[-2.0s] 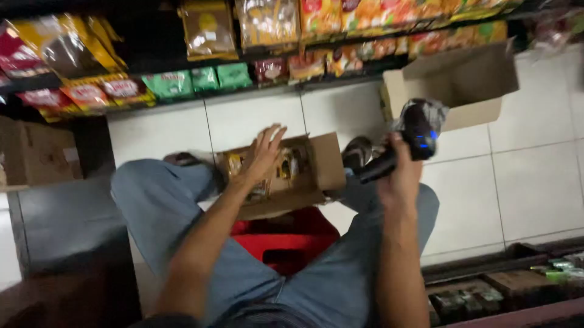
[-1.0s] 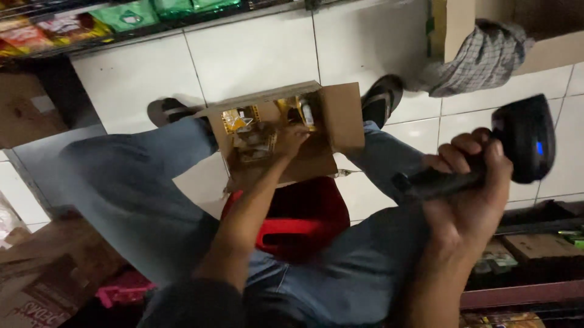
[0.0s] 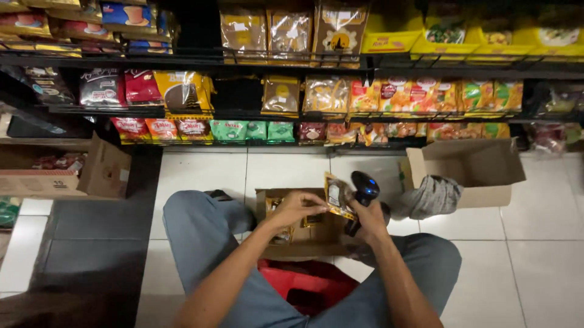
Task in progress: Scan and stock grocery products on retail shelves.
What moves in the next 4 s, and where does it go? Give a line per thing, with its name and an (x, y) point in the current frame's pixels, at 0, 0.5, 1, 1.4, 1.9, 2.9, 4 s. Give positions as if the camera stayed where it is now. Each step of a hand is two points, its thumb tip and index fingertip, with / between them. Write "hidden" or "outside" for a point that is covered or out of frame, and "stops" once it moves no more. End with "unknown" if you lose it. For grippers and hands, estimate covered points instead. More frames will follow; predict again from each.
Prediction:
black handheld barcode scanner: (363, 193) (327, 198) (358, 188) (366, 186) (377, 188) (341, 209) (362, 187)
yellow ABC coffee sachet: (339, 196) (309, 192) (318, 196) (328, 197) (335, 193) (305, 172) (320, 181)
left hand: (323, 210)/(325, 207) (301, 181)/(321, 190) (309, 186)/(322, 189) (324, 196)/(329, 192) (335, 211)/(321, 175) (284, 161)/(305, 159) (312, 189)/(311, 174)
right hand: (349, 198)/(349, 200) (315, 209)/(323, 195) (340, 195)/(342, 190) (343, 195)/(352, 187) (357, 191)/(363, 190) (334, 226)/(337, 222) (340, 199)/(345, 197)

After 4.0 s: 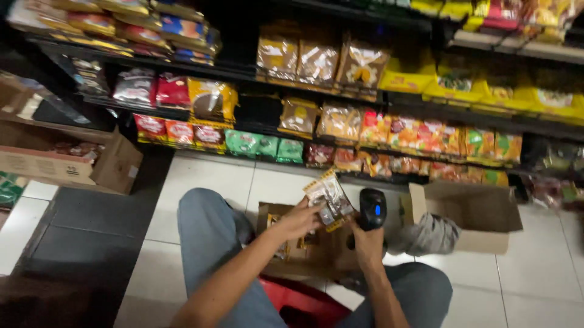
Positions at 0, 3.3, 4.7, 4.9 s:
black handheld barcode scanner: (370, 210) (374, 229) (375, 200) (380, 198)
left hand: (323, 206)/(321, 193) (263, 69)/(260, 51) (266, 232)/(271, 232) (300, 222)/(307, 231)
right hand: (349, 219)/(353, 218) (362, 241)/(363, 238) (361, 202)/(366, 200) (366, 199)/(372, 194)

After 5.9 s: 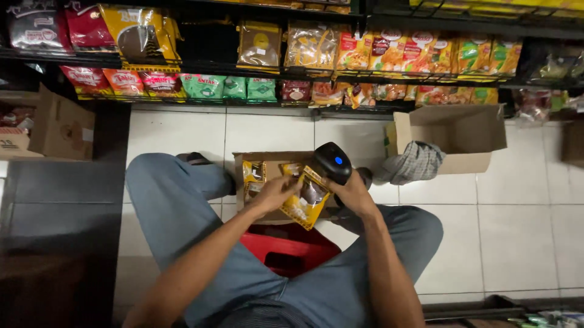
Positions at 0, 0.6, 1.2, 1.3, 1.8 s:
black handheld barcode scanner: (333, 164) (287, 202) (310, 175) (307, 177) (304, 179)
yellow ABC coffee sachet: (307, 198) (295, 163) (279, 141) stops
left hand: (300, 188)/(298, 189) (287, 166)/(292, 166) (249, 131)/(284, 134) stops
right hand: (324, 182)/(326, 172) (305, 209)/(297, 189) (303, 189)/(304, 189) (299, 191)/(301, 192) (298, 194)/(301, 197)

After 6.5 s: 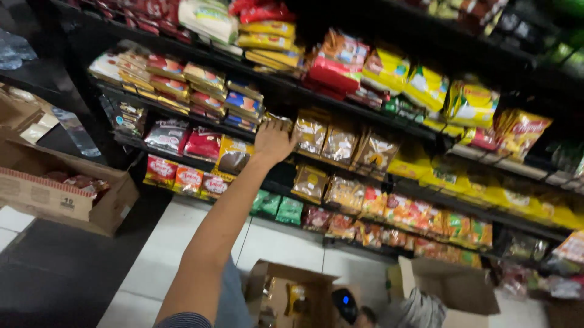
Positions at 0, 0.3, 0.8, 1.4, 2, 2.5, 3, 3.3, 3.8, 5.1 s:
black handheld barcode scanner: (345, 304) (353, 298) (388, 287) (381, 276) (390, 278) (373, 270) (375, 273) (340, 287) (355, 277) (369, 277)
yellow ABC coffee sachet: (266, 317) (266, 317) (266, 317) (269, 315) (300, 303) (328, 290) (327, 289) (313, 281) (311, 239) (305, 250)
left hand: (298, 137)/(285, 130) (297, 228)/(294, 201) (268, 308)/(272, 304) (289, 320)/(294, 315) (307, 306)/(308, 297) (330, 279)/(335, 271) (328, 270)/(318, 275) (320, 265)/(327, 281) (320, 240)/(329, 243) (301, 279)/(300, 284)
right hand: (346, 316)/(360, 307) (347, 311)/(355, 307) (376, 286)/(375, 286) (370, 275)/(372, 274) (379, 278)/(380, 276) (359, 276)/(360, 273) (359, 281)/(360, 278) (348, 304)/(351, 279) (345, 284)/(345, 282) (359, 283)/(359, 282)

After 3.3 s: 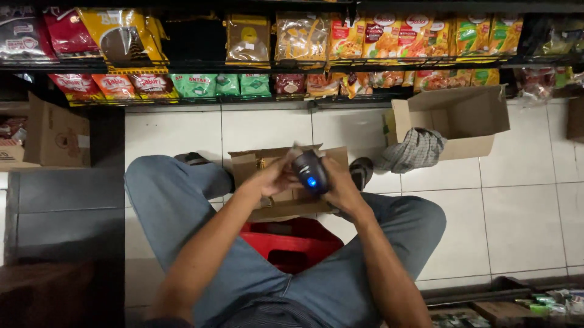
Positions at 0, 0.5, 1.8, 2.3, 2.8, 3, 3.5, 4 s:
black handheld barcode scanner: (310, 173) (326, 159) (345, 152) (445, 181) (441, 171) (442, 165) (365, 161) (287, 181)
yellow ABC coffee sachet: (294, 162) (279, 118) (287, 126) (287, 126) (287, 130) (296, 124) (283, 126) (249, 140)
left hand: (288, 150)/(304, 162) (271, 128)/(290, 124) (278, 166)/(279, 169) (280, 132)/(273, 131) (282, 141)/(275, 136) (289, 133)/(284, 128) (276, 110)/(275, 106) (245, 123)/(246, 120)
right hand: (323, 187)/(323, 161) (313, 170)/(314, 167) (333, 162)/(334, 160) (444, 183)/(433, 182) (443, 186)/(430, 185) (445, 171)/(431, 168) (356, 169)/(354, 165) (285, 197)/(289, 190)

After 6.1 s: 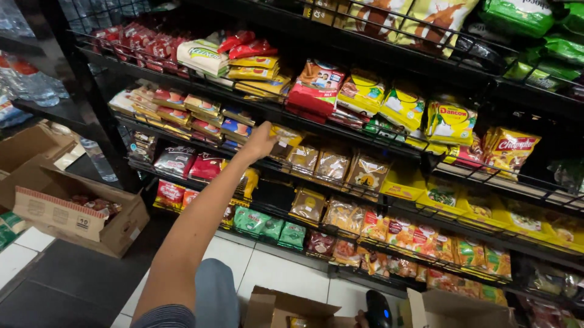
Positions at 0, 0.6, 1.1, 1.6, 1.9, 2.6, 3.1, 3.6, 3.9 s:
black handheld barcode scanner: hidden hidden hidden hidden (373, 301) (404, 295) (401, 293) (392, 283) (391, 285)
yellow ABC coffee sachet: (284, 141) (278, 149) (272, 145) (272, 143) (272, 143) hidden hidden hidden hidden
left hand: (278, 137)/(273, 130) (267, 141)/(272, 133) (287, 162)/(276, 158) (289, 170)/(277, 148) (295, 260)/(292, 237) outside outside outside (283, 315)/(279, 323)

